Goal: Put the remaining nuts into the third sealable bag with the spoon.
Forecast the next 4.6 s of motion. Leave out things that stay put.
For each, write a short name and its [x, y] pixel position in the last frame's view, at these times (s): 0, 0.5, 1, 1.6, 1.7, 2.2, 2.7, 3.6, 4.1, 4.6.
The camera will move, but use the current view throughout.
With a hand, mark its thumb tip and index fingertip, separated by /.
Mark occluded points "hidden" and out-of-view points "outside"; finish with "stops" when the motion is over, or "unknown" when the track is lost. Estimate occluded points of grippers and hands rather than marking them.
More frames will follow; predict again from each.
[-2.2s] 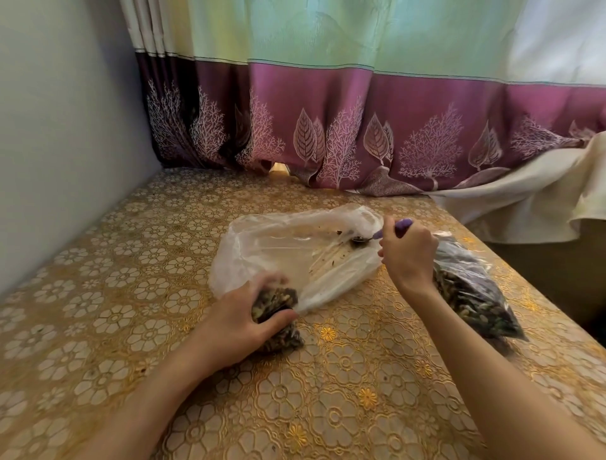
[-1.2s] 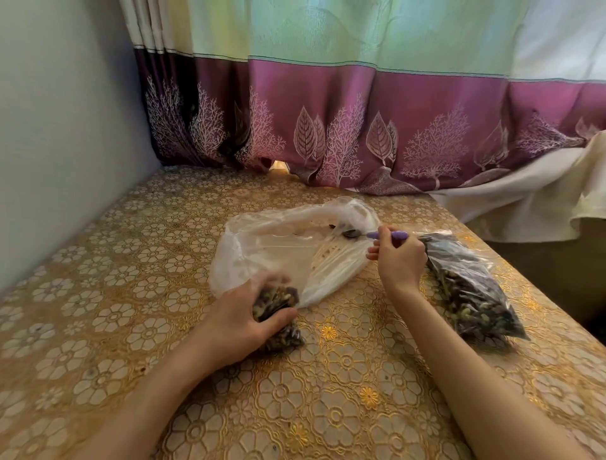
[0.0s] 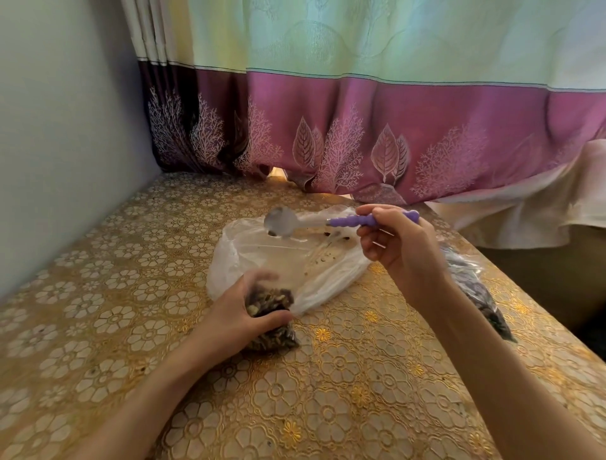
metal spoon with purple handle: [341, 222] [346, 231] [361, 239] [366, 242] [361, 241] [336, 209] [331, 219] [378, 239] [337, 232] [293, 251]
partly filled zip bag of nuts: [268, 298] [268, 298] [269, 297] [269, 298] [267, 297] [262, 293] [262, 292] [239, 280] [244, 274] [180, 237]
translucent white plastic bag: [292, 259] [292, 259] [292, 259] [292, 259] [292, 259] [292, 259] [292, 259] [309, 264] [307, 276] [288, 274]
left hand: [295, 317]/[285, 275] [293, 315]/[287, 284] [292, 310]/[285, 287] [293, 310]/[287, 287] [292, 308]/[286, 281] [287, 304]/[276, 272] [285, 301]/[274, 270] [261, 281]/[248, 275] [264, 272]/[271, 259] [203, 230]/[208, 217]
right hand: [368, 215]/[356, 216] [366, 218]/[352, 229] [375, 226]/[358, 237] [380, 235]/[366, 241] [376, 235]/[360, 240] [365, 199]/[350, 210] [362, 211]/[346, 211] [391, 219]/[375, 236] [347, 221]/[336, 230] [311, 230]/[300, 245]

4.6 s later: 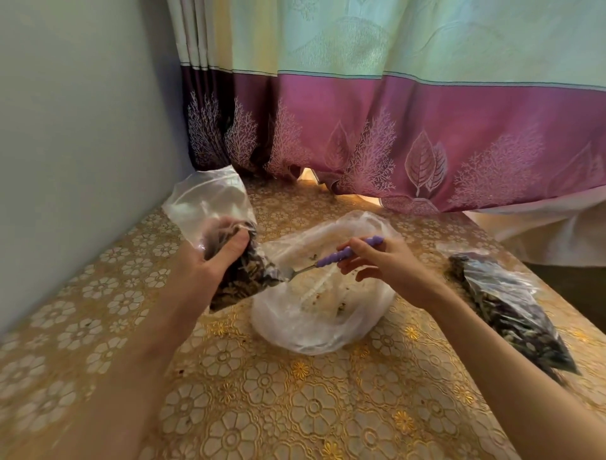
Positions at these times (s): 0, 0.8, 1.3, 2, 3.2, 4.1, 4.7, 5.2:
metal spoon with purple handle: [329, 259] [374, 245] [377, 239] [384, 256] [419, 246] [428, 286] [424, 296] [430, 311]
partly filled zip bag of nuts: [225, 242] [273, 274] [283, 289] [280, 289] [282, 291] [283, 291] [284, 291] [279, 291]
translucent white plastic bag: [325, 283] [347, 300] [350, 302] [351, 302] stops
left hand: [248, 236]/[253, 222] [293, 273]/[296, 269] [301, 285]/[303, 288] [301, 287]/[298, 283] [307, 302]/[299, 276] [304, 299]/[301, 277] [306, 300]/[302, 279] [301, 297]/[300, 278]
right hand: [349, 238]/[337, 253] [392, 224]/[374, 244] [384, 221]/[372, 236] [398, 254]/[389, 256] [445, 236]/[431, 245] [451, 265]/[444, 285] [447, 274]/[451, 291] [446, 282]/[451, 301]

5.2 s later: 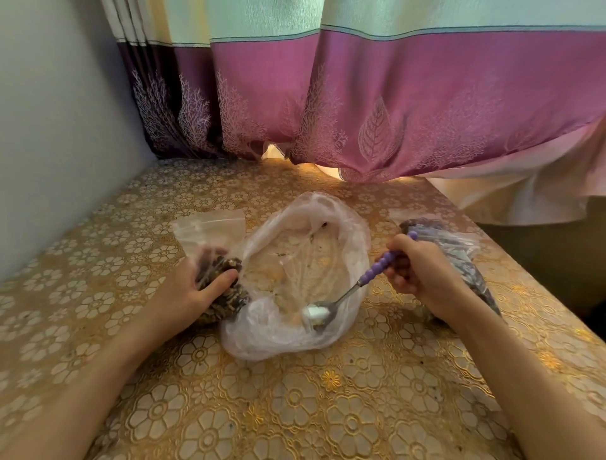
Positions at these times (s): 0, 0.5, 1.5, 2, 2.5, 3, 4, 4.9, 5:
metal spoon with purple handle: [367, 277] [374, 236] [323, 179] [362, 219] [384, 229] [377, 236] [367, 229] [371, 196] [377, 206]
partly filled zip bag of nuts: [214, 268] [215, 270] [209, 268] [255, 214] [289, 254] [288, 255] [287, 256] [286, 255] [279, 254]
left hand: [238, 273]/[236, 254] [244, 277]/[237, 252] [233, 266]/[232, 245] [280, 211]/[279, 201] [306, 244]/[305, 239] [305, 245]/[303, 244] [304, 248]/[300, 243] [301, 249]/[294, 235] [294, 245]/[290, 235]
right hand: [385, 247]/[384, 265] [402, 215]/[399, 226] [354, 161]/[337, 169] [374, 192]/[365, 216] [395, 201]/[384, 224] [387, 213]/[380, 232] [391, 218]/[369, 229] [403, 181]/[381, 197] [409, 184]/[383, 206]

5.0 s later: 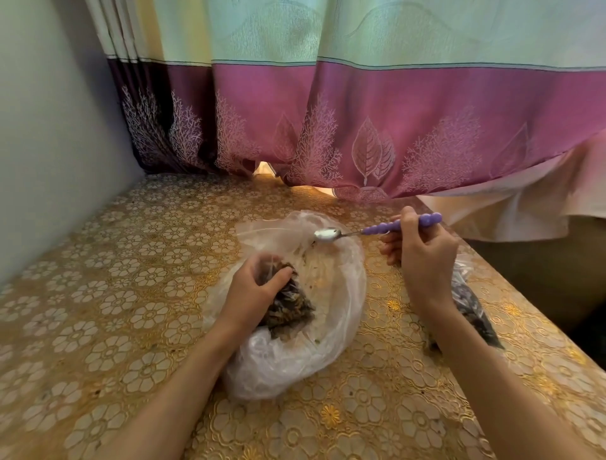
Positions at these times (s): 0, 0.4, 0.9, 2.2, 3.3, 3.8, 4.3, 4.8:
metal spoon with purple handle: [375, 230] [349, 253] [339, 246] [331, 243] [349, 199] [334, 208] [345, 245] [308, 251]
partly filled zip bag of nuts: [276, 278] [273, 275] [272, 273] [268, 272] [275, 274] [275, 271] [220, 239] [156, 287]
left hand: [291, 268]/[286, 258] [288, 266]/[283, 259] [289, 267]/[286, 260] [283, 262]/[281, 253] [292, 269]/[281, 252] [293, 267]/[282, 251] [236, 221]/[235, 217] [181, 272]/[188, 268]
right hand: [406, 209]/[381, 230] [371, 226]/[357, 250] [357, 220]/[342, 242] [347, 251]/[348, 245] [381, 183]/[363, 196] [364, 202]/[350, 202] [373, 222]/[361, 240] [335, 209]/[319, 243]

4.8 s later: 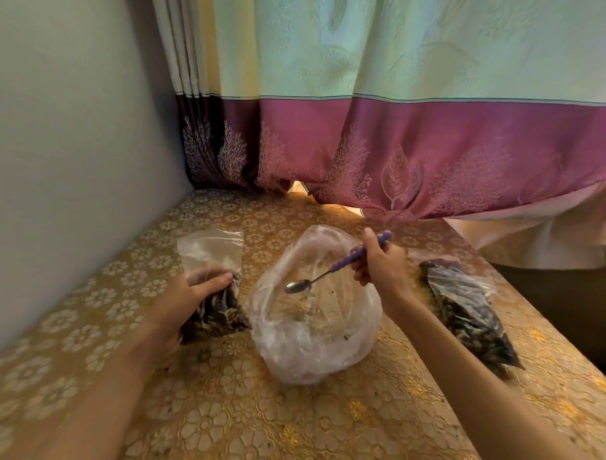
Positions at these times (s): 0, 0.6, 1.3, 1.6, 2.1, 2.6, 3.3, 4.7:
metal spoon with purple handle: [340, 265] [296, 299] [266, 299] [303, 252] [343, 256] [315, 264] [284, 276] [302, 262]
partly filled zip bag of nuts: [213, 286] [191, 286] [147, 283] [158, 283] [176, 285] [177, 286] [174, 287] [189, 295]
translucent white plastic bag: [313, 304] [306, 305] [281, 293] [285, 286] stops
left hand: [232, 276]/[239, 273] [209, 274]/[213, 269] [164, 266]/[167, 262] [180, 268]/[183, 265] [196, 273]/[193, 268] [196, 274]/[190, 265] [196, 274]/[194, 268] [212, 284]/[206, 272]
right hand: [366, 229]/[351, 258] [276, 331]/[305, 317] [229, 268]/[231, 278] [310, 206]/[296, 224] [358, 231]/[341, 256] [328, 240]/[313, 265] [296, 255]/[281, 278] [313, 231]/[303, 257]

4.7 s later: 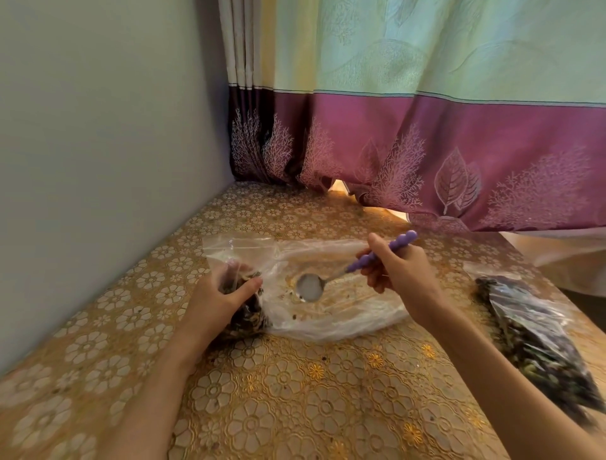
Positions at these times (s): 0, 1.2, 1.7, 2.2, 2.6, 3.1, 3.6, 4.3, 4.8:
metal spoon with purple handle: [356, 266] [358, 285] [326, 271] [321, 284] [356, 271] [306, 237] [332, 230] [366, 289] [368, 293]
partly filled zip bag of nuts: [238, 287] [236, 289] [237, 289] [237, 288] [240, 289] [246, 288] [246, 289] [209, 274] [200, 264]
left hand: [261, 279]/[255, 266] [261, 278]/[256, 267] [262, 279]/[257, 268] [262, 279]/[258, 269] [265, 280]/[261, 269] [271, 283]/[263, 268] [269, 278]/[264, 266] [235, 262]/[226, 260] [255, 249]/[247, 236]
right hand: [371, 234]/[358, 260] [375, 265]/[360, 282] [339, 243]/[327, 271] [334, 261]/[321, 281] [374, 251]/[359, 270] [320, 228]/[306, 229] [349, 220]/[334, 222] [383, 276]/[364, 284] [384, 281]/[364, 290]

